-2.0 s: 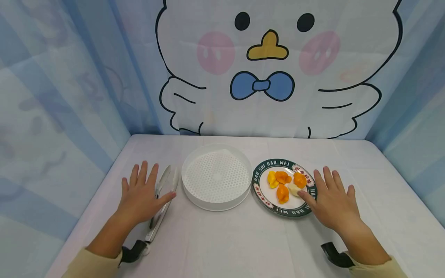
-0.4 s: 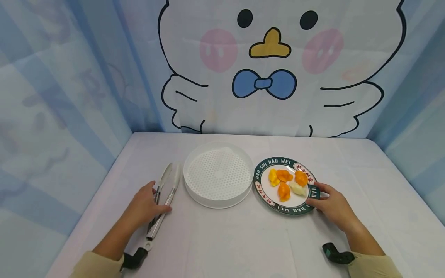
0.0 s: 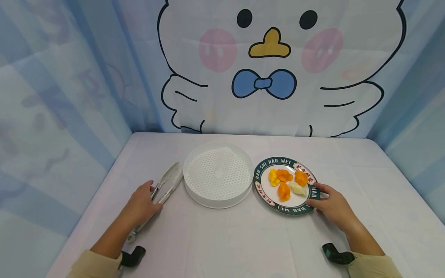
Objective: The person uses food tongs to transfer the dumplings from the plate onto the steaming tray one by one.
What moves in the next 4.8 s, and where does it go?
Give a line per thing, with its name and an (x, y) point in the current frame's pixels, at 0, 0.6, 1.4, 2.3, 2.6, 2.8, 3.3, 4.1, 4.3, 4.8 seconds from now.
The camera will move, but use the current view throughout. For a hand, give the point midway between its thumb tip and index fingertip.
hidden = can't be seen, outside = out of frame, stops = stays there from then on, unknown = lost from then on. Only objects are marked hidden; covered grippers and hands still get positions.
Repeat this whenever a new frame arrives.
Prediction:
metal food tongs: (158, 197) (156, 195) (184, 181) (230, 188) (239, 191) (243, 192) (249, 194) (250, 192) (253, 193) (254, 192)
left hand: (159, 193) (157, 195) (182, 182) (231, 188) (239, 192) (243, 194) (249, 197) (249, 196) stops

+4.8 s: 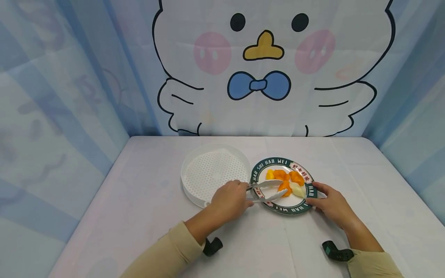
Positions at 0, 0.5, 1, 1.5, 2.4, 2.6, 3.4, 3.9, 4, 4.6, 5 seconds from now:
metal food tongs: (252, 193) (246, 191) (231, 180) (194, 170) (191, 167) (195, 166) (230, 175) (242, 169) (244, 169) (250, 168) (254, 170)
orange dumpling: (285, 189) (283, 187) (272, 170) (234, 156) (221, 160) stops
left hand: (250, 196) (246, 193) (232, 181) (198, 170) (193, 167) (198, 167) (232, 176) (243, 170) (245, 169) (251, 169) (254, 171)

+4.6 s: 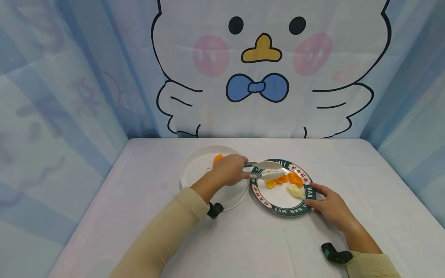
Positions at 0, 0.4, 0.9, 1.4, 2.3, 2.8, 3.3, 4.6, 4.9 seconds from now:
metal food tongs: (249, 170) (253, 171) (253, 173) (248, 172) (202, 158) (196, 164) (199, 165) (224, 173) (228, 175)
orange dumpling: (282, 178) (282, 178) (281, 180) (282, 180) (239, 157) (232, 163) stops
left hand: (250, 170) (252, 173) (252, 175) (249, 171) (204, 158) (198, 163) (200, 165) (226, 172) (231, 175)

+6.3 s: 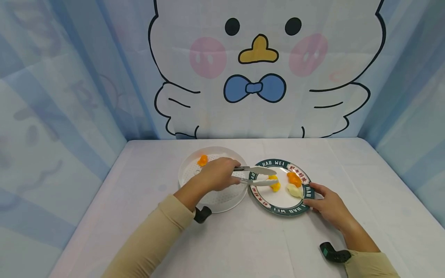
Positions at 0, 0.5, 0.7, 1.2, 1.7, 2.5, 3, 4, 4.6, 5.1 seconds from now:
metal food tongs: (241, 175) (241, 175) (241, 177) (245, 177) (244, 178) (221, 162) (189, 157) (183, 160) (202, 162) (232, 171)
yellow dumpling: (275, 184) (276, 184) (276, 186) (275, 185) (277, 185) (260, 165) (228, 154) (216, 161) stops
left hand: (242, 176) (241, 176) (241, 179) (244, 178) (244, 178) (222, 162) (191, 156) (186, 160) (206, 161) (234, 171)

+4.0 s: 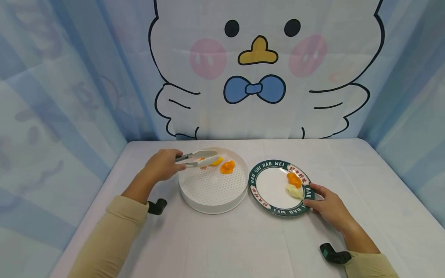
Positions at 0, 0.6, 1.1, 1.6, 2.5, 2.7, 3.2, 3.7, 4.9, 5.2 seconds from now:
metal food tongs: (184, 161) (202, 162) (232, 172) (248, 178) (261, 184) (263, 184) (265, 186) (261, 181) (202, 165) (201, 170)
white dumpling: (294, 192) (294, 192) (294, 192) (294, 192) (294, 192) (294, 192) (296, 189) (298, 182) (240, 159) (236, 173)
left hand: (186, 161) (206, 162) (234, 171) (248, 178) (262, 183) (262, 184) (265, 186) (261, 180) (207, 165) (204, 169)

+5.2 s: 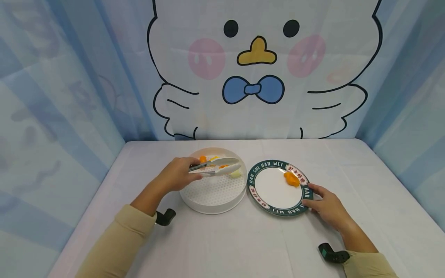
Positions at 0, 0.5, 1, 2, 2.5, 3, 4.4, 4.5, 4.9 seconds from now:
metal food tongs: (200, 170) (200, 170) (209, 170) (247, 167) (256, 166) (259, 171) (191, 168) (185, 169) (177, 174)
white dumpling: (235, 174) (226, 188) stops
orange dumpling: (292, 179) (292, 179) (292, 179) (292, 179) (292, 179) (293, 180) (234, 161) (229, 162) (219, 167)
left hand: (203, 169) (204, 170) (212, 169) (249, 166) (257, 166) (258, 169) (193, 167) (188, 168) (180, 173)

